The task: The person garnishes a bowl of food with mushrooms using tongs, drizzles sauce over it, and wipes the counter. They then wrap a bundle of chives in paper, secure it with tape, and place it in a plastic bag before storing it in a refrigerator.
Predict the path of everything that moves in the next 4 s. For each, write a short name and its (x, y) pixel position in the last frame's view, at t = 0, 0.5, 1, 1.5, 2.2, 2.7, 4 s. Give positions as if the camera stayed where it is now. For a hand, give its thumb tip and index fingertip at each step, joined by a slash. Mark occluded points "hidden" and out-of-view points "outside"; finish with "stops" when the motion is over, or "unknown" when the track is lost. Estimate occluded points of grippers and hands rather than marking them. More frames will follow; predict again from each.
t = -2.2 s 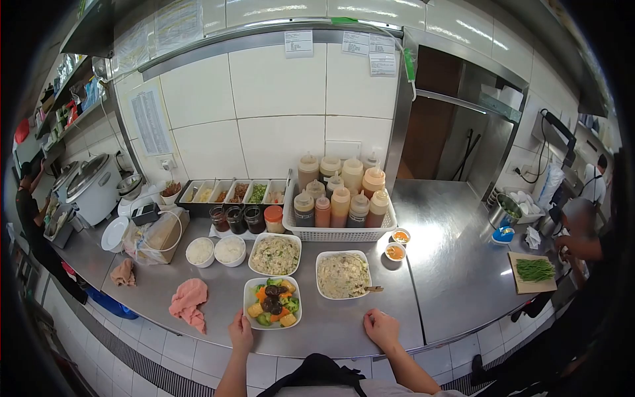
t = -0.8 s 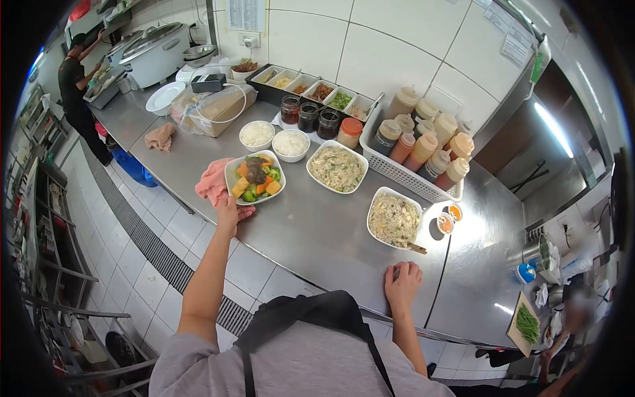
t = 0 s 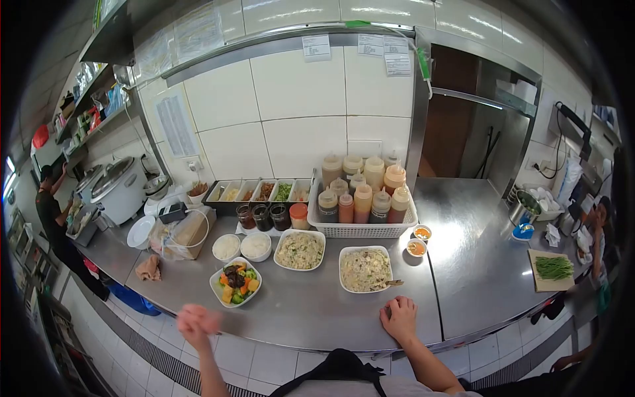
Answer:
pink cloth: (199, 320) (295, 327) (358, 330) (411, 331) (468, 300) (501, 272) (499, 276)
left hand: (194, 315)/(195, 315) (314, 319)/(299, 321) (375, 329)/(368, 331) (433, 318)/(425, 319) (485, 283)/(472, 286) (516, 265)/(508, 265) (557, 262)/(547, 247)
right hand: (384, 311)/(389, 307) (392, 322)/(396, 323) (386, 383)/(385, 380) (430, 340)/(441, 324) (522, 313)/(524, 311) (565, 295)/(568, 287) (557, 277)/(555, 252)

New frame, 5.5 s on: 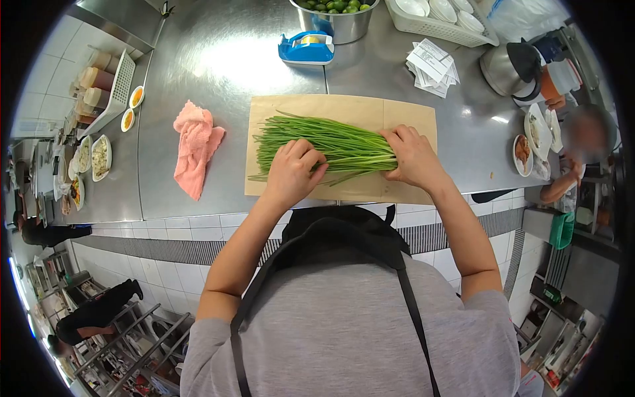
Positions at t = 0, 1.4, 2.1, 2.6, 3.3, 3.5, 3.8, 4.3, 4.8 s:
bundle of green chives: (332, 146) (343, 149) (328, 144) (341, 152) (340, 153) (342, 152) (340, 155) (349, 154) (346, 155)
left hand: (322, 163)/(321, 159) (387, 158)/(389, 151) (254, 185)/(251, 189) (354, 154)/(350, 147) (363, 191)/(377, 129) (364, 182)/(371, 123) (386, 184)/(398, 123) (388, 183)/(398, 133) (387, 187)/(406, 130)
right hand: (391, 171)/(384, 134) (420, 168)/(429, 117) (359, 178)/(350, 122) (421, 140)/(436, 101) (386, 182)/(388, 122) (392, 179)/(397, 132) (394, 180)/(400, 140) (451, 187)/(465, 162) (450, 145)/(439, 123)

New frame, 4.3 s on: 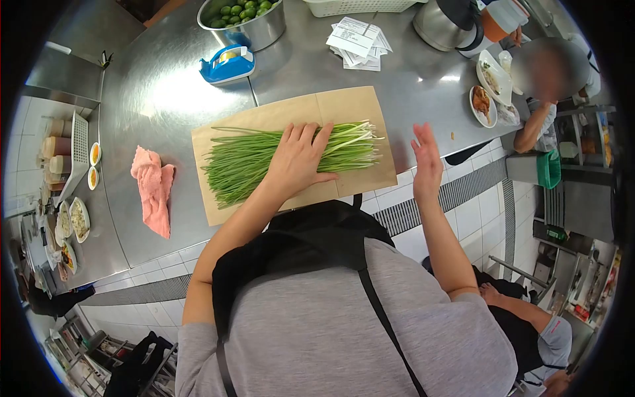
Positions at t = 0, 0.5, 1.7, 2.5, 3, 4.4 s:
bundle of green chives: (288, 158) (284, 159) (256, 156) (263, 150) (250, 147) (222, 158)
brown wrapping paper: (295, 153) (285, 154) (283, 146) (284, 149) (279, 151) (287, 151)
left hand: (334, 175)/(329, 123) (334, 180)/(336, 117) (322, 155)/(315, 110) (282, 174)/(270, 144) (198, 210)/(183, 176) (296, 168)/(284, 148)
right hand: (403, 161)/(412, 131) (386, 119)/(373, 99) (338, 134)/(342, 129) (332, 161)/(325, 126) (332, 157)/(326, 127) (318, 159)/(313, 127)

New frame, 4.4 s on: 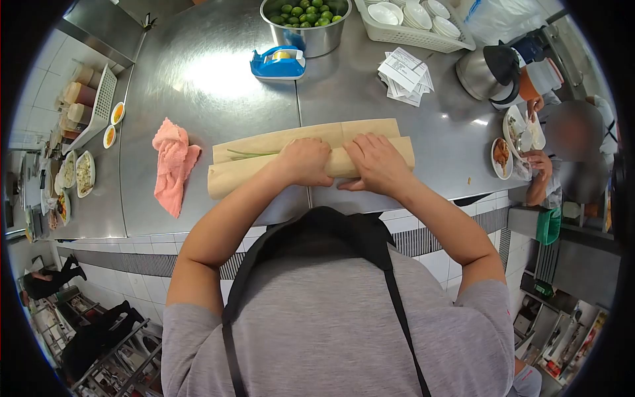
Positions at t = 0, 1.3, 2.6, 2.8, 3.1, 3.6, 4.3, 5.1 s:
brown wrapping paper: (312, 161) (301, 163) (304, 165) (303, 167) (301, 166) (302, 164) (303, 168) (294, 169)
left hand: (325, 181)/(318, 159) (262, 190)/(251, 170) (326, 180)/(315, 153) (268, 188)/(259, 164) (264, 174)/(255, 135) (324, 185)/(313, 146) (323, 187)/(312, 158) (320, 182)/(310, 152)
right hand: (349, 178)/(352, 146) (342, 178)/(348, 162) (341, 185)/(347, 153) (341, 184)/(347, 153) (343, 183)/(346, 153) (345, 181)/(343, 143) (342, 180)/(350, 147) (279, 76)/(291, 47)

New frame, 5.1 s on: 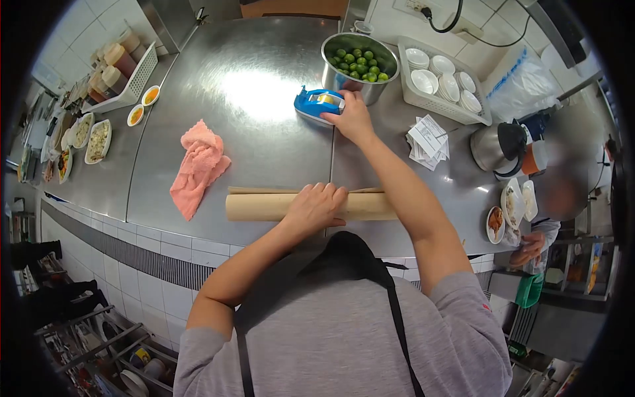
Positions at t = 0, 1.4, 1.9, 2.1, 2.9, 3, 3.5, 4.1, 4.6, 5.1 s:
brown wrapping paper: (320, 205) (364, 183) (361, 188) (364, 194) (367, 191) (367, 190) (363, 187) (362, 191) (359, 191) (356, 187)
blue tape dispenser: (320, 105) (419, 158) stops
strip of clear tape: hidden (393, 168) (385, 197) (378, 210) (383, 197) (383, 194) (379, 190) (376, 188) (373, 196) (375, 179)
left hand: (341, 221)/(339, 193) (379, 204)/(382, 173) (371, 209)/(375, 177) (369, 213)/(373, 184) (366, 213)/(377, 187) (366, 210)/(375, 186) (364, 203)/(373, 183) (358, 197)/(370, 183) (364, 206)/(358, 173) (352, 205)/(352, 176)
right hand: (324, 117)/(341, 92) (400, 169)/(396, 175) (382, 222)/(376, 226) (375, 223)/(369, 229) (404, 189)/(409, 183) (403, 177)/(407, 169) (393, 176)/(397, 171) (384, 175)/(389, 167) (387, 211)/(388, 188) (381, 175)/(384, 168)

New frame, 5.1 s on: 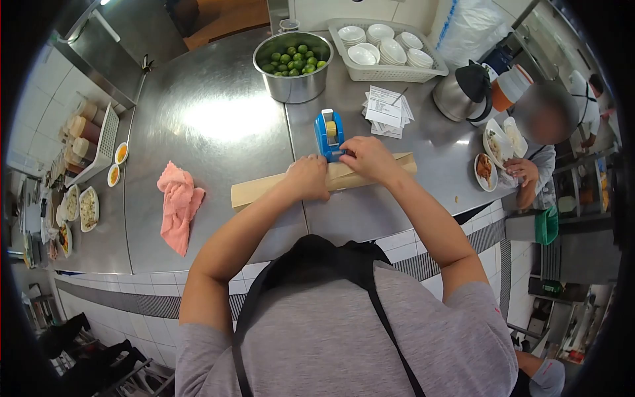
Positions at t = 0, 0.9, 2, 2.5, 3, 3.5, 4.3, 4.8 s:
pink cloth: (180, 204) (180, 204) (180, 204) (178, 206) (379, 176) (430, 269) (150, 320) (90, 324)
brown wrapping paper: (324, 179) (314, 192) (270, 209) (206, 294) (264, 243) (277, 229) (160, 341) (108, 334)
strip of clear tape: (337, 165) (332, 167) (310, 214) (212, 300) (260, 242) (277, 233) hidden hidden
left hand: (325, 197)/(317, 169) (313, 205)/(316, 180) (278, 207)/(281, 200) (197, 291)/(196, 288) (242, 234)/(246, 231) (261, 221)/(266, 215) (182, 347)/(167, 339) (141, 356)/(140, 348)
right hand: (342, 159)/(344, 152) (337, 141)/(338, 147) (310, 196)/(316, 194) (171, 214)/(165, 191) (384, 187)/(390, 163) (434, 260)/(435, 259) (137, 326)/(128, 298) (80, 321)/(83, 315)

